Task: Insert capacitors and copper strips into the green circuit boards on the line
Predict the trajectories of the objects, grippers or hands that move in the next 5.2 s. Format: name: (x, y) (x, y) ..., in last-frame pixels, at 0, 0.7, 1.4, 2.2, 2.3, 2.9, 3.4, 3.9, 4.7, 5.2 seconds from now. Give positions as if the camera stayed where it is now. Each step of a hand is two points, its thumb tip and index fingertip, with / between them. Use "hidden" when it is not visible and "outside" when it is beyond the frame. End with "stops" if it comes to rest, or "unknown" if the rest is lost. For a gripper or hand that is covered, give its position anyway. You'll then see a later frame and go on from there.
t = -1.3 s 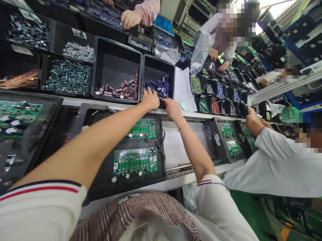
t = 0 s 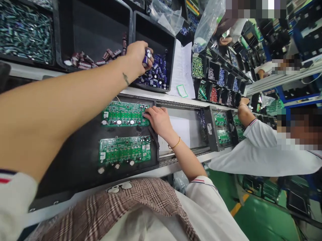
handful of blue capacitors: hidden (123, 146) (125, 147) (125, 149) (125, 149) (125, 150) (126, 148) (128, 152) (119, 164) (117, 160)
blue capacitor: hidden hidden hidden hidden hidden (139, 132) (147, 119) (150, 123) stops
right hand: (143, 115)/(144, 113) (140, 116)/(141, 115) (141, 126)/(140, 124) (145, 123)/(140, 123) (145, 123)/(140, 124) (141, 128)/(139, 124) (149, 118)/(144, 117) (151, 123)/(148, 123) (149, 122)/(150, 122) (148, 122)/(148, 123)

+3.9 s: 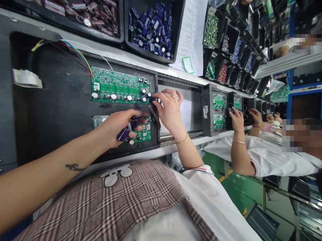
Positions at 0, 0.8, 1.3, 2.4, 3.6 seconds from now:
handful of blue capacitors: (129, 129) (120, 139) (118, 136) (127, 167) (136, 170)
left hand: (141, 114)/(146, 115) (130, 122)/(138, 122) (127, 118)/(137, 119) (138, 149)/(142, 153) (145, 162)/(151, 159)
right hand: (154, 100)/(150, 100) (151, 98)/(152, 99) (149, 99)/(149, 100) (143, 140)/(140, 132) (156, 135)/(149, 133)

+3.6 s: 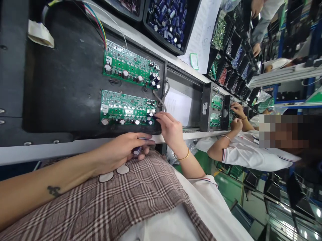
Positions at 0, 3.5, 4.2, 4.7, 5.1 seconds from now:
bunch of copper strips: hidden hidden hidden (108, 96) (114, 90)
right hand: (160, 119)/(154, 117) (163, 124)/(162, 123) (162, 123)/(162, 124) (159, 122)/(154, 121) (134, 108)/(133, 111)

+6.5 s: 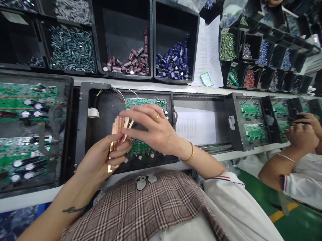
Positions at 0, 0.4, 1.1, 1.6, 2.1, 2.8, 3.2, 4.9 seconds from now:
black tray with two green circuit boards: (127, 129) (127, 129) (127, 129) (127, 129) (127, 129) (127, 129) (135, 131) hidden
black tray with two green circuit boards: (249, 121) (249, 121) (249, 121) (249, 121) (249, 121) (249, 121) (249, 121) (226, 123)
bunch of copper strips: (119, 133) (111, 128) (108, 134) (108, 142) (111, 142) (80, 131) (91, 137) hidden
left hand: (129, 134)/(120, 141) (128, 133)/(118, 136) (123, 144)/(117, 141) (124, 148)/(114, 146) (127, 148)/(120, 142) (91, 142)/(85, 139) (93, 150)/(79, 141) unknown
right hand: (134, 133)/(124, 131) (155, 112)/(148, 115) (149, 144)/(143, 146) (156, 140)/(149, 142) (152, 142)/(148, 143) (144, 152)/(141, 154) (144, 153)/(143, 156) (203, 137)/(214, 134)

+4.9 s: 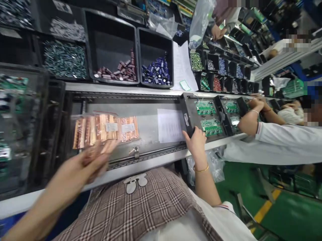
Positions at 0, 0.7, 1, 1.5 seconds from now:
black tray with two green circuit boards: (204, 117) (131, 126) stops
bunch of copper strips: hidden (130, 132) (113, 121) hidden
copper strip: hidden (147, 130) (135, 108) (129, 109)
right hand: (187, 130)/(196, 127) (152, 119)/(150, 123) (141, 106)/(136, 109) (129, 110)/(127, 112)

